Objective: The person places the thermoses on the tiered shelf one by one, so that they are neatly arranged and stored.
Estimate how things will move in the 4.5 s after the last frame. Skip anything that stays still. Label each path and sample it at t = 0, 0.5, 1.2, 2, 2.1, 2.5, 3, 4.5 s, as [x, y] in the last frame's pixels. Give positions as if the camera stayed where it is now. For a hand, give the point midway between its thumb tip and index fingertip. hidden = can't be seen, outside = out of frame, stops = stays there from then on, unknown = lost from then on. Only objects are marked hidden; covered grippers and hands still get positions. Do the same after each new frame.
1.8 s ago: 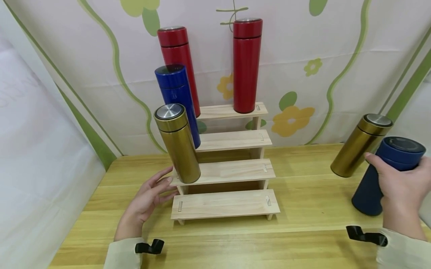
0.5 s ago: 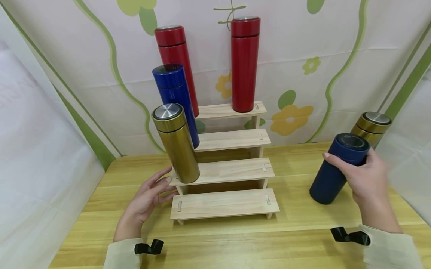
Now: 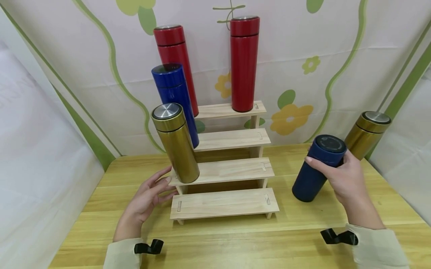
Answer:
matte dark blue thermos: [319, 168] [318, 169] [316, 168] [311, 148] [309, 141] [298, 118] [284, 107] [251, 99]
right hand: [316, 151] [319, 155] [321, 155] [316, 132] [314, 125] [300, 99] [282, 85] [246, 73]

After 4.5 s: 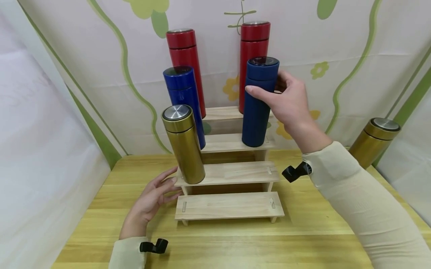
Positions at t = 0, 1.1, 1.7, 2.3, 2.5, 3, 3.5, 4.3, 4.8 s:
right hand: [255, 77] [274, 100] [285, 126] [292, 143] [295, 147] [302, 147] [314, 144] [363, 137] [393, 138]

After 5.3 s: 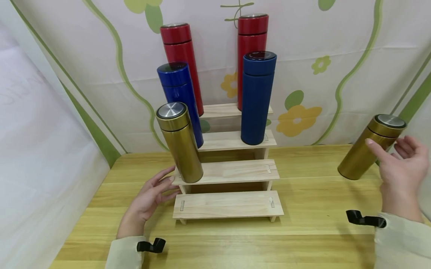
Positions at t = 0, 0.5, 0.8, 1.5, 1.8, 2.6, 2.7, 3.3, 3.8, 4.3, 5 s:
gold thermos with silver lid: [370, 146] [370, 146] [370, 146] [372, 147] [370, 143] [357, 135] [355, 134] [334, 134] [321, 135] [284, 137] [259, 139]
right hand: [392, 140] [376, 142] [373, 144] [375, 143] [371, 140] [359, 132] [357, 132] [333, 134] [321, 134] [284, 134] [258, 135]

